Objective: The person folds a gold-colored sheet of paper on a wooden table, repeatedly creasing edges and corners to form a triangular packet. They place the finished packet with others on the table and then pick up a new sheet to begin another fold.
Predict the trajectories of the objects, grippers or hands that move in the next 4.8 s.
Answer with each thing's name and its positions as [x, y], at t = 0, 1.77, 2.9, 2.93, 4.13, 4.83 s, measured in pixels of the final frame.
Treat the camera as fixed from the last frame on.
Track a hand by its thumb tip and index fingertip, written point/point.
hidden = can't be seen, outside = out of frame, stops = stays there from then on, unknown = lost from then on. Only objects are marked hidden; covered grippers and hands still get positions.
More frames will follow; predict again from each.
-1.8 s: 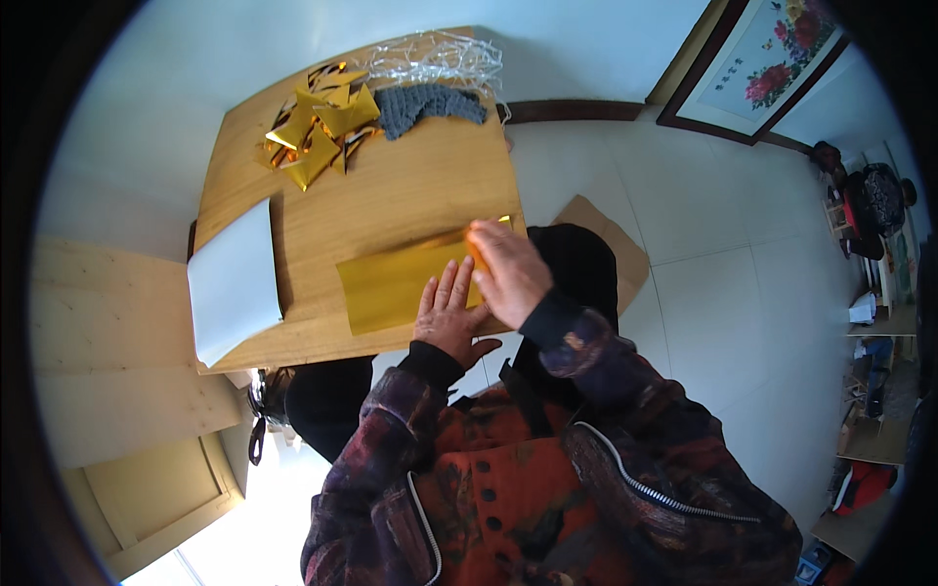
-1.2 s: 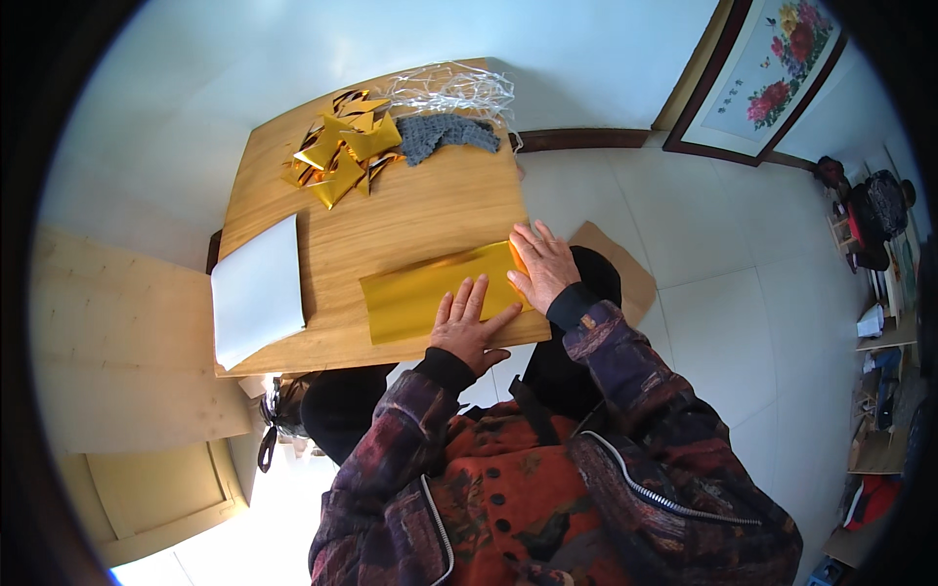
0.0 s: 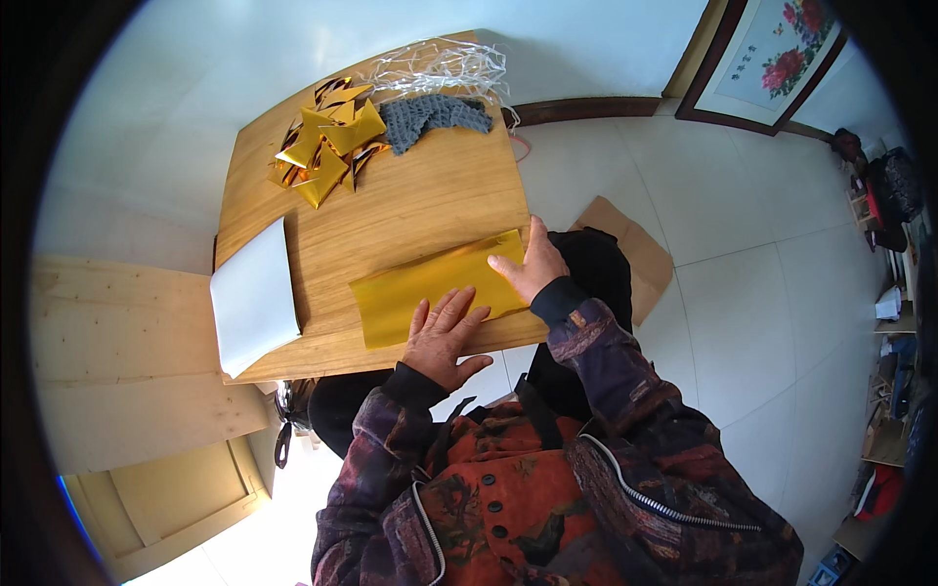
folded gold foil sheet: [441, 289] [450, 284] [451, 298] [450, 298] [452, 310] [448, 311]
left hand: [486, 362]/[484, 309] [409, 322]/[382, 295] [372, 332]/[357, 307] [372, 332]/[357, 306] [369, 354]/[369, 334] [361, 361]/[363, 341]
right hand: [492, 261]/[537, 218] [511, 248]/[538, 209] [507, 258]/[528, 220] [507, 258]/[529, 221] [506, 269]/[523, 229] [502, 275]/[525, 230]

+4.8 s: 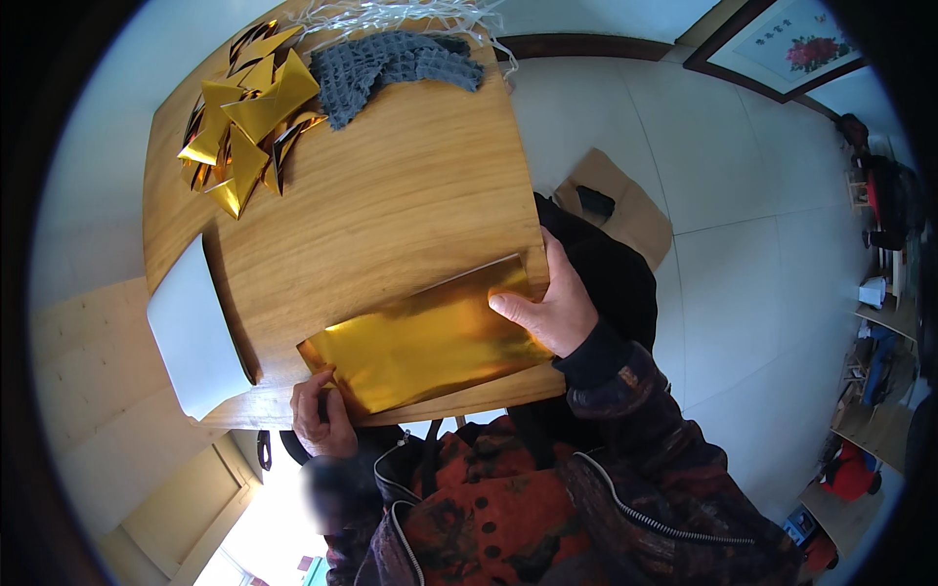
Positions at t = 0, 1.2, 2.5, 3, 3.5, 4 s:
left hand: [329, 396]/[327, 376] [328, 405]/[324, 387] [347, 384]/[344, 361] [345, 373]/[344, 353] [482, 356]/[450, 308] [476, 401]/[468, 351]
right hand: [495, 297]/[524, 228] [510, 282]/[523, 231] [530, 270]/[508, 221] [480, 292]/[425, 294] [480, 295]/[448, 281] [480, 287]/[417, 303]

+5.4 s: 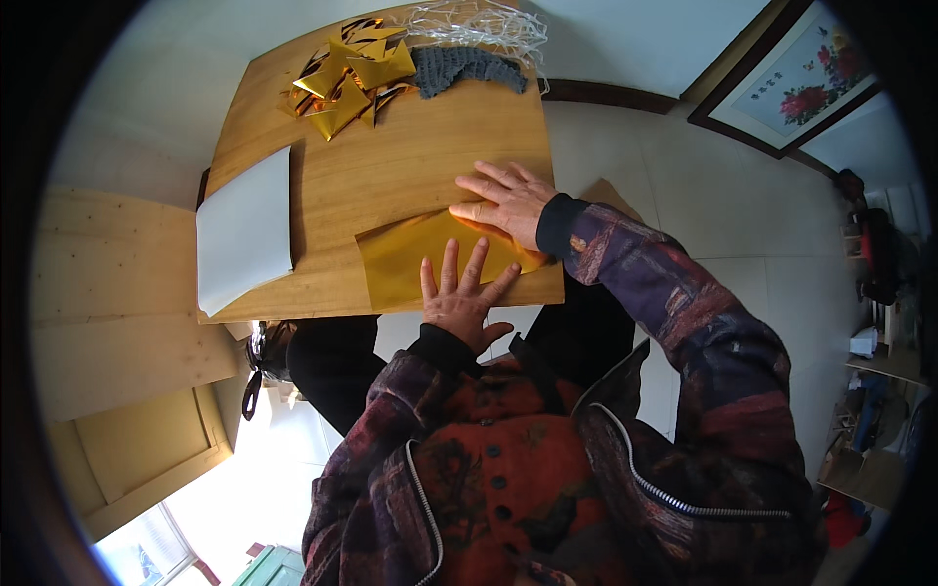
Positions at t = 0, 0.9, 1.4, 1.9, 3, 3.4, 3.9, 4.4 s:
folded gold foil sheet: [450, 255] [451, 248] [451, 241] [445, 247] [445, 253] [441, 253] [434, 244] [434, 244]
right hand: [499, 226]/[456, 205] [515, 225]/[516, 184] [514, 320]/[526, 280] [562, 255]/[559, 219] [558, 257]/[545, 233] [561, 266]/[545, 244] [567, 261]/[553, 238] [573, 254]/[557, 237]

